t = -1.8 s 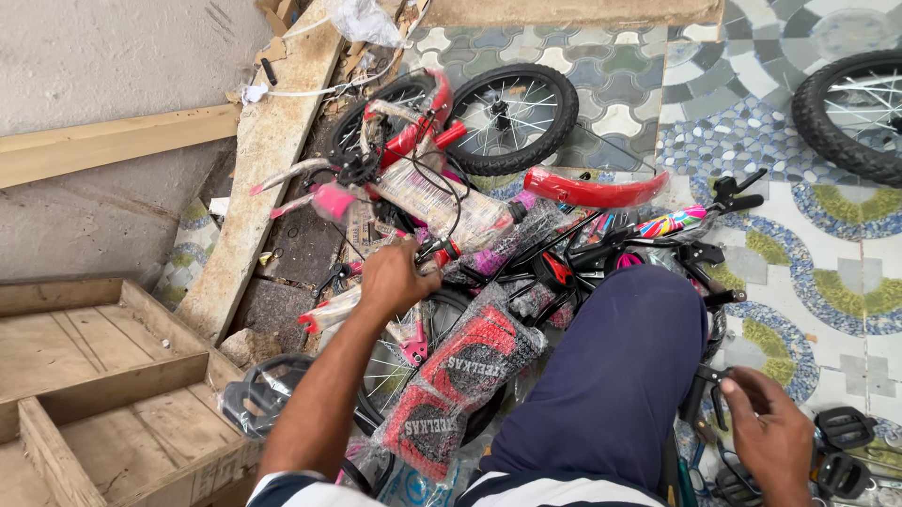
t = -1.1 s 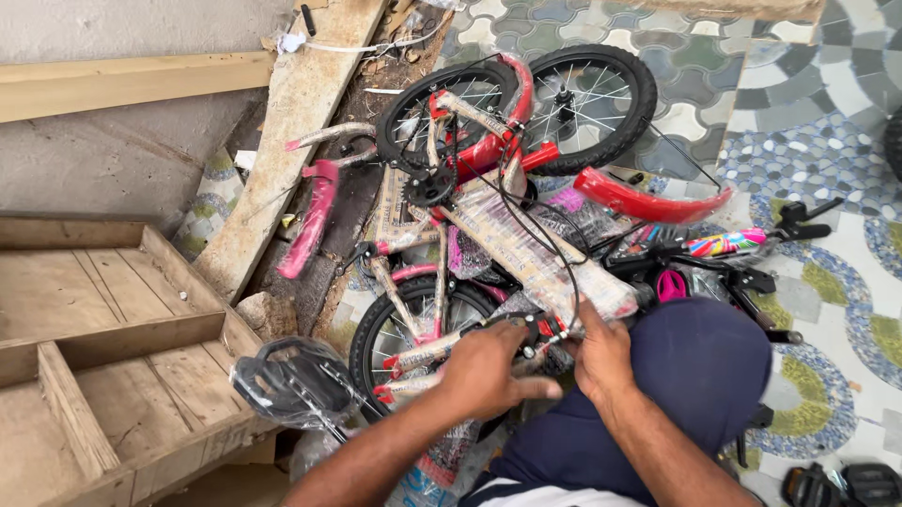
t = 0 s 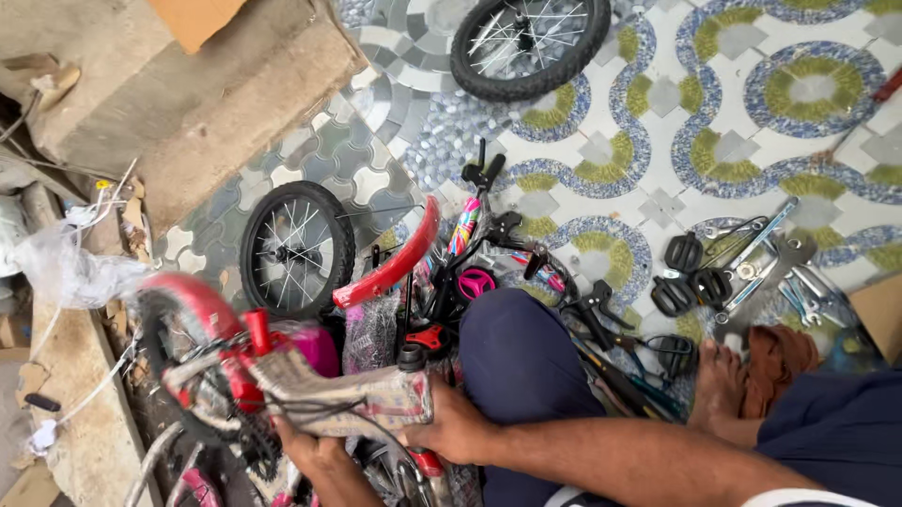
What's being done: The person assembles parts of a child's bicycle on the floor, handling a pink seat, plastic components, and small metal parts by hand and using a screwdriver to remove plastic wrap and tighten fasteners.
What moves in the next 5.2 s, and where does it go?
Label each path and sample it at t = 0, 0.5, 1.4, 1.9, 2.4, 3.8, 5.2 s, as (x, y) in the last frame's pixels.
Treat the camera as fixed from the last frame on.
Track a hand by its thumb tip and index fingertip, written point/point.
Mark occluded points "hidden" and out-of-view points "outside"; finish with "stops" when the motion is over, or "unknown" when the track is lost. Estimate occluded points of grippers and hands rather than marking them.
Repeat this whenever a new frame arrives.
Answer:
red bicycle frame in printed wrapping: (296, 387) (247, 378) (704, 133) (798, 145) (814, 158) (761, 194) (675, 202)
left hand: (271, 411)/(282, 386) (232, 410)/(245, 371) (617, 191)/(660, 185) (641, 261)/(685, 303) (727, 398)/(673, 288) (661, 393)/(644, 306) (659, 353)/(640, 308)
right hand: (409, 437)/(404, 387) (467, 491)/(451, 392) (737, 349)/(864, 275) (811, 264)/outside (773, 259)/outside (717, 317)/(789, 275) (643, 291)/(711, 244)

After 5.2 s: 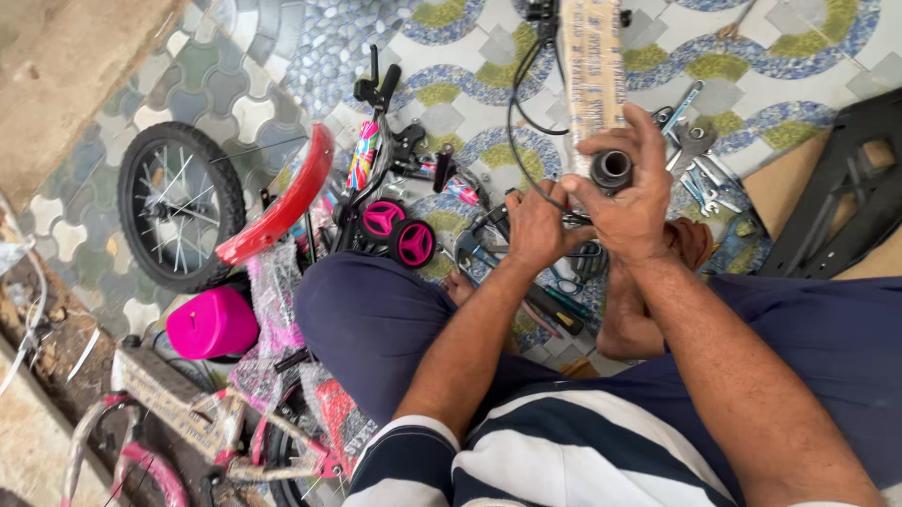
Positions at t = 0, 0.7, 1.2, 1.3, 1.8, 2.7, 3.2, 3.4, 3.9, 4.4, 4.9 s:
red bicycle frame in printed wrapping: (592, 59) (599, 56) (570, 49) (569, 48) (583, 43) (570, 23) (577, 84) (565, 68) (591, 47) (572, 41) (584, 50)
large flat steel wrench: (689, 149) (689, 149) (689, 149) (689, 149) (689, 149) (689, 149) (689, 149) (689, 149) (709, 172) (719, 175) outside
left hand: (595, 233)/(572, 190) (593, 222)/(575, 173) (583, 215)/(573, 175) (581, 219)/(569, 192) (591, 216)/(564, 174) (592, 218)/(573, 201) (590, 239)/(575, 205) (589, 236)/(581, 206) (602, 249)/(593, 214) (589, 241)/(575, 212) (584, 247)/(562, 222)
right hand: (561, 177)/(627, 108) (560, 169)/(611, 103) (538, 171)/(545, 131) (544, 170)/(543, 129) (571, 168)/(581, 128) (860, 163)/(897, 130) (706, 281)/(729, 262) (690, 273)/(710, 253) (648, 230)/(684, 218) (680, 205)/(678, 207) outside/(885, 176)

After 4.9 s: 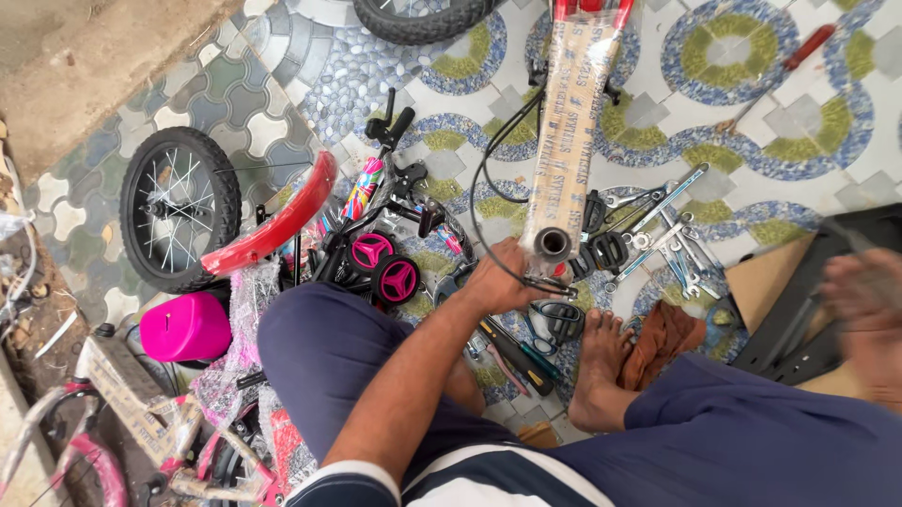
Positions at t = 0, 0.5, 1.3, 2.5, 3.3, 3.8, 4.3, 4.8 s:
red bicycle frame in printed wrapping: (572, 110) (555, 123) (538, 98) (613, 91) (699, 89) (719, 88) stops
large flat steel wrench: (855, 253) (714, 334) (541, 347) hidden (661, 283) stops
black handlebar with pink pad and brake levers: (451, 239) (451, 239) (451, 239) (451, 239) (451, 239) (451, 239) (444, 231) (428, 219)
left hand: (555, 300)/(537, 271) (555, 271)/(539, 228) (565, 259)/(555, 233) (598, 284)/(589, 226) (519, 255)/(498, 212) (518, 282)/(509, 250) (348, 163)/(331, 148) (302, 161)/(302, 149)
right hand: (876, 297)/(848, 271) (710, 271)/(686, 272) (577, 300)/(580, 297) (601, 233)/(660, 207) (771, 176)/(773, 173) (833, 173)/(844, 160) (479, 265)/(491, 245) (449, 243)/(466, 233)

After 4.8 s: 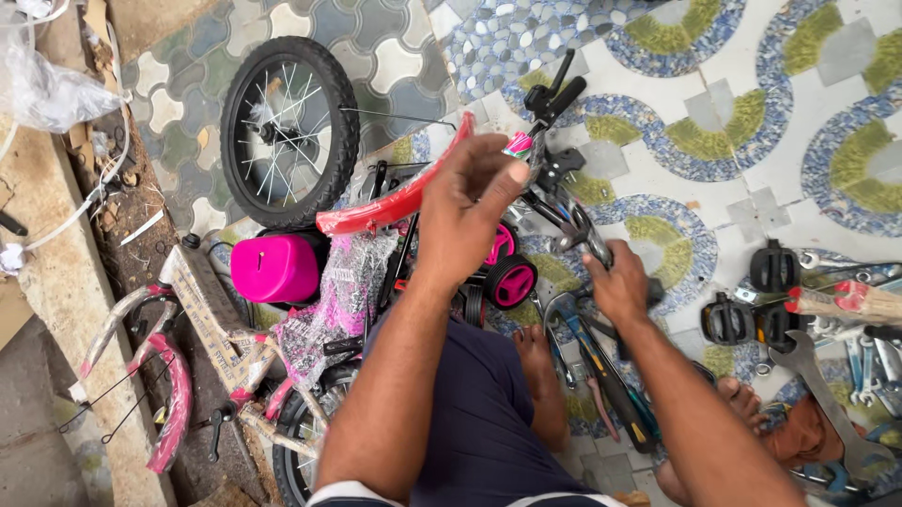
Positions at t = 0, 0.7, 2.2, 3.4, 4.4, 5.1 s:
black handlebar with multicolored pad: (516, 149) (511, 163) outside hidden hidden hidden
black handlebar with pink pad and brake levers: (581, 232) (884, 258) hidden hidden hidden hidden
left hand: (521, 170)/(508, 142) (508, 196)/(522, 171) (760, 366)/(767, 298) (337, 302)/(322, 296) (315, 323)/(299, 318) (278, 306)/(271, 305)
right hand: (583, 257)/(603, 248) (820, 300)/(876, 295) outside (691, 331)/(685, 323) (686, 386)/(701, 370) (636, 383)/(652, 353)

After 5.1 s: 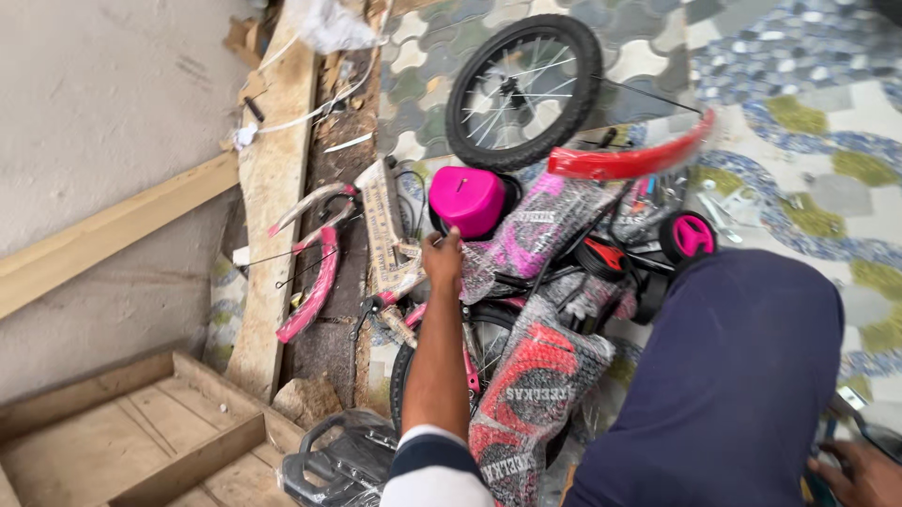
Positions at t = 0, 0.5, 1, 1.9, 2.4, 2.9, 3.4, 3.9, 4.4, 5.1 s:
pink and black basket with plastic-wrapped lid: (469, 201) (469, 204) (457, 206) (554, 96) outside outside outside outside outside outside
left hand: (456, 228)/(444, 229) (435, 217)/(417, 228) (443, 219)/(428, 227) (523, 125)/(496, 92) outside outside outside outside outside outside
right hand: (781, 439)/(806, 422) outside outside outside outside outside outside (900, 469)/outside outside outside

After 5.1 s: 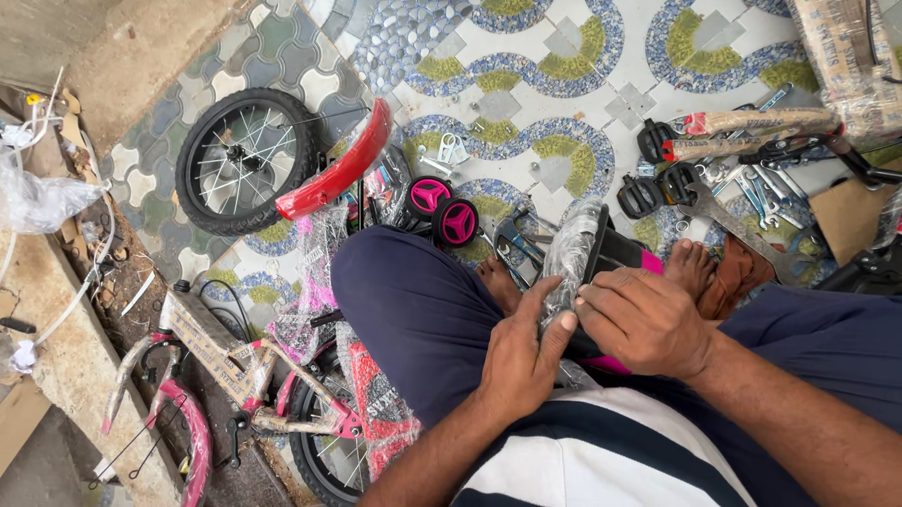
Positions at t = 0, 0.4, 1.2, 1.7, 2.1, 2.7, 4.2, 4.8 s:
pink and black basket with plastic-wrapped lid: (599, 282) (596, 286) (571, 295) (555, 317) (548, 284) (543, 291) (536, 306) (541, 301)
left hand: (567, 320)/(553, 287) (561, 336)/(548, 298) (511, 323)/(507, 281) (527, 298)/(519, 278) (580, 354)/(548, 311) (563, 387)/(531, 340) (563, 454)/(525, 358) (531, 351)/(533, 297)
right hand: (587, 315)/(586, 300) (583, 337)/(585, 327) (602, 308)/(625, 241) (570, 303)/(584, 277) (589, 319)/(585, 341) (590, 359)/(589, 361) (561, 407)/(575, 365) (553, 320)/(550, 307)

